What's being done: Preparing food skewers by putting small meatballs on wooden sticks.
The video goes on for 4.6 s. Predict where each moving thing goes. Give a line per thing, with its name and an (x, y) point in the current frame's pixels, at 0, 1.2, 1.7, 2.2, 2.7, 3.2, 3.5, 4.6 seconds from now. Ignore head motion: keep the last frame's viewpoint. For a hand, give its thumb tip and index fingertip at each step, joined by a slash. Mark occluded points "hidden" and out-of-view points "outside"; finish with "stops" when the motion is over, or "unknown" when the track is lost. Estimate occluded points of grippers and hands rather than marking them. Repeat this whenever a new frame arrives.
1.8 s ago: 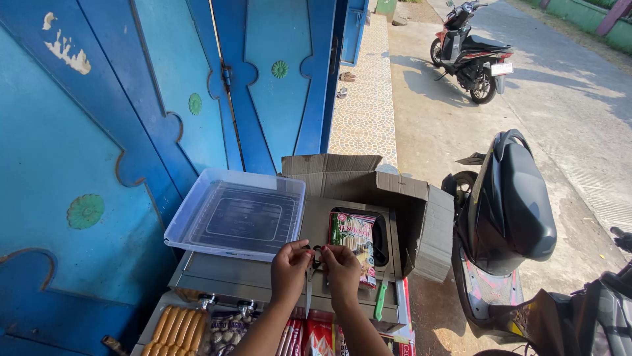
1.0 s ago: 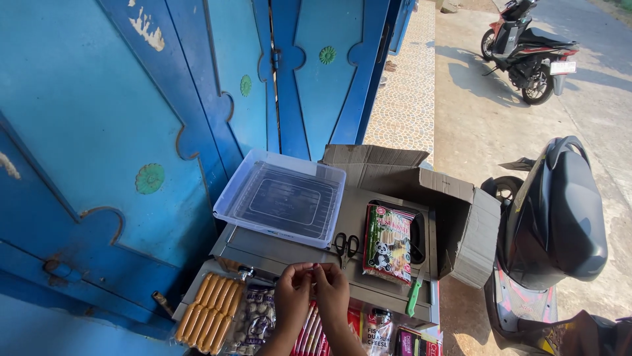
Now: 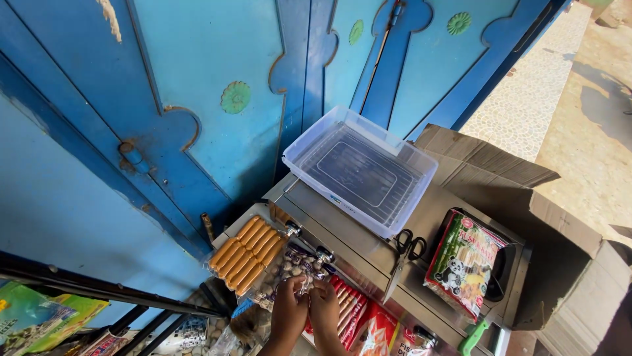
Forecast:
purple-printed meatball bag: (290, 274) (286, 290) (288, 275) (326, 261) (354, 230) (353, 201) (360, 196) (358, 189)
black-handled scissors: (404, 256) (404, 256) (404, 256) (404, 256) (404, 256) (404, 256) (404, 256) (428, 265)
left hand: (305, 294)/(301, 277) (281, 296)/(266, 286) (271, 259)/(254, 248) (306, 230)/(309, 231) (334, 193)/(335, 200) (343, 210)/(339, 203) (350, 202)/(344, 198) (351, 190)/(346, 182)
right hand: (313, 289)/(315, 282) (295, 298)/(302, 285) (304, 282)/(300, 272) (363, 238)/(350, 242) (385, 204)/(382, 212) (419, 181)/(395, 176) (411, 264)/(404, 260) (443, 289)/(430, 286)

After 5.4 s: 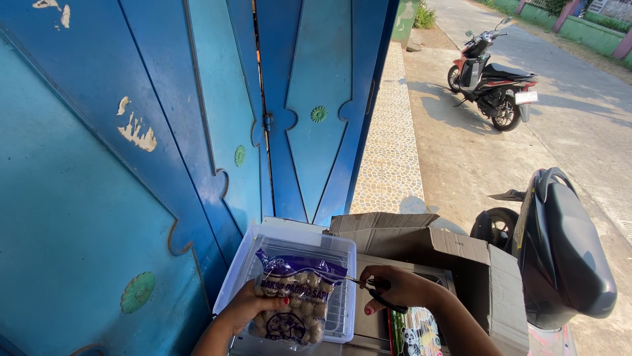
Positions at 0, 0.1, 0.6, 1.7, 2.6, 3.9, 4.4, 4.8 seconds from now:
purple-printed meatball bag: (294, 298) (293, 300) (289, 304) (298, 303) (301, 308) (311, 310) (306, 306) (292, 304)
black-handled scissors: (373, 288) (371, 290) (343, 291) (330, 283) (325, 288) (323, 278) (323, 273) (320, 260)
left hand: (284, 301)/(280, 286) (282, 304)/(280, 289) (275, 305)/(276, 289) (289, 304)/(289, 291) (296, 313)/(290, 293) (304, 311)/(302, 295) (301, 307)/(303, 293) (299, 290)/(281, 295)
right hand: (364, 312)/(363, 288) (366, 314)/(364, 292) (349, 316)/(345, 296) (331, 305)/(329, 257) (328, 315)/(319, 267) (325, 309)/(306, 263) (322, 293)/(305, 266) (317, 279)/(303, 255)

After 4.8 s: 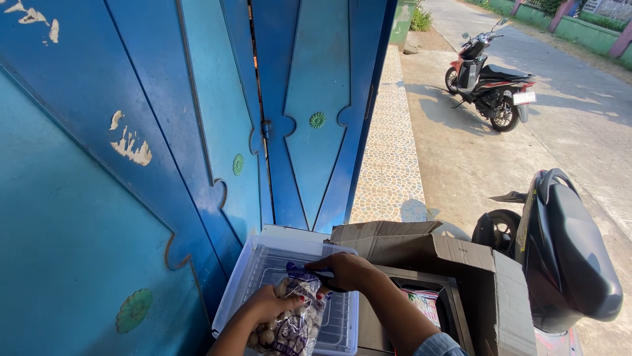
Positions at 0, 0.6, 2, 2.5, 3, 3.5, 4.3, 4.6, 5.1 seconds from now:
purple-printed meatball bag: (293, 316) (296, 308) (304, 308) (306, 298) (309, 280) (327, 262) (330, 297) (335, 303) (402, 289)
black-handled scissors: (323, 276) (361, 275) (375, 339) stops
left hand: (301, 301)/(282, 307) (294, 300)/(289, 295) (304, 286)/(299, 303) (298, 277)/(302, 274) (288, 259)/(296, 265) (277, 239)/(285, 249) (309, 290)/(306, 271) (307, 270)/(305, 278) (298, 271)/(300, 260)
right hand: (319, 292)/(304, 266) (353, 283)/(351, 258) (324, 306)/(324, 306) (328, 301)/(325, 300) (337, 283)/(333, 276) (356, 271)/(343, 272) (350, 302)/(353, 283) (353, 307)/(354, 293) (421, 290)/(424, 283)

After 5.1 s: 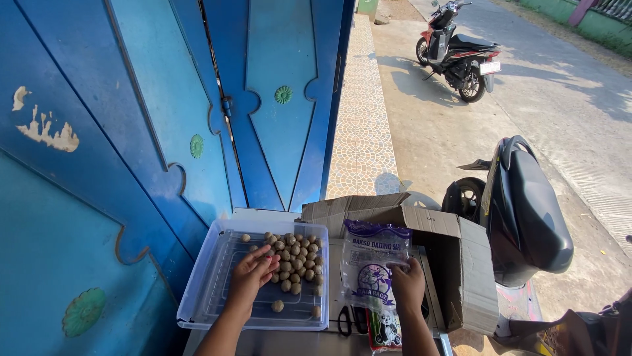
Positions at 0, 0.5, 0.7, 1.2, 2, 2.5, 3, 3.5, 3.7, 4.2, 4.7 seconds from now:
purple-printed meatball bag: (374, 267) (357, 275) (354, 271) (365, 261) stops
panda-print skewer packet: (387, 318) (387, 318) (387, 318) (387, 318) (387, 318) (387, 296) (393, 296) (418, 299) (411, 283) (359, 266) (360, 268)
left hand: (268, 259)/(270, 248) (286, 265)/(290, 257) (285, 267)/(290, 258) (275, 270)/(281, 265) (363, 281)/(369, 277) (369, 282)/(366, 269) (360, 275)/(354, 264) (336, 271)/(335, 273) (328, 268)/(327, 262) (347, 273)/(345, 271) (351, 266)/(352, 268)
right hand: (393, 267)/(396, 260) (372, 270)/(394, 253) (369, 269)/(376, 253) (338, 264)/(334, 265) (410, 271)/(407, 270) (388, 263)/(382, 254) (391, 269)/(391, 273) (415, 274)/(418, 281) (412, 247)/(414, 258) (361, 266)/(363, 266) (356, 277)/(363, 276)

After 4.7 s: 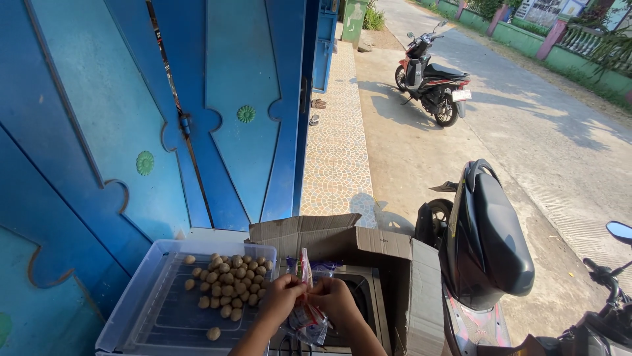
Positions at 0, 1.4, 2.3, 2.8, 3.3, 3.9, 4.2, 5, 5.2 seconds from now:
panda-print skewer packet: (307, 287) (327, 261) (320, 273) (324, 279) (326, 291) (333, 287) stops
bunch of wooden skewers: hidden hidden hidden (355, 270) (357, 278) (303, 279) (267, 294) (188, 318) (179, 300)
left hand: (303, 285)/(305, 287) (322, 250)/(320, 255) (322, 276)/(320, 280) (328, 278)/(325, 281) (328, 304)/(327, 306) (301, 293)/(310, 302) (258, 303)/(269, 308) (192, 315)/(195, 306) (189, 314)/(194, 305)
right hand: (306, 297)/(313, 296) (331, 256)/(336, 236) (328, 283)/(333, 283) (356, 278)/(360, 278) (365, 249)/(365, 258) (299, 282)/(299, 292) (271, 282)/(269, 289) (197, 311)/(199, 321) (201, 305)/(199, 319)

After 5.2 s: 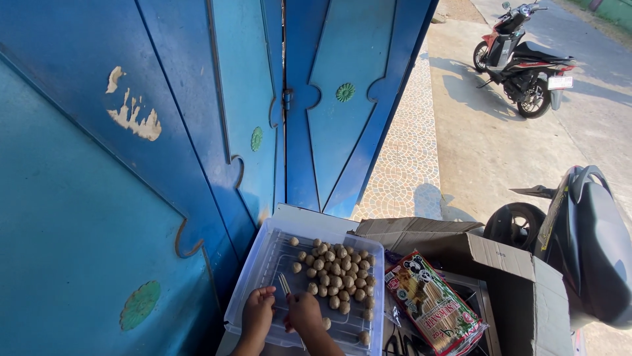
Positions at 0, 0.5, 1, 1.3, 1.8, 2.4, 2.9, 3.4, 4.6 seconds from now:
bunch of wooden skewers: (287, 295) (302, 319) stops
single wooden skewer: hidden (311, 304) (327, 290) (320, 284) (317, 282) (318, 296) (315, 298) (335, 275) (326, 280)
small meatball: (296, 267) (298, 269) (299, 268) (307, 263) (305, 262) (315, 285) (304, 278) (336, 275) (329, 281)
left hand: (272, 298)/(275, 289) (296, 278)/(296, 267) (300, 271)/(296, 264) (297, 261)/(305, 268) (297, 253)/(308, 264) (310, 274)/(316, 288) (298, 268)/(304, 279) (319, 262)/(329, 276) (305, 255)/(310, 254)
right hand: (287, 293)/(285, 306) (312, 308)/(312, 321) (332, 299)/(329, 297) (325, 293)/(321, 287) (323, 292)/(319, 284) (325, 304)/(321, 296) (322, 303)/(321, 302) (343, 291)/(342, 288) (338, 297)/(336, 291)

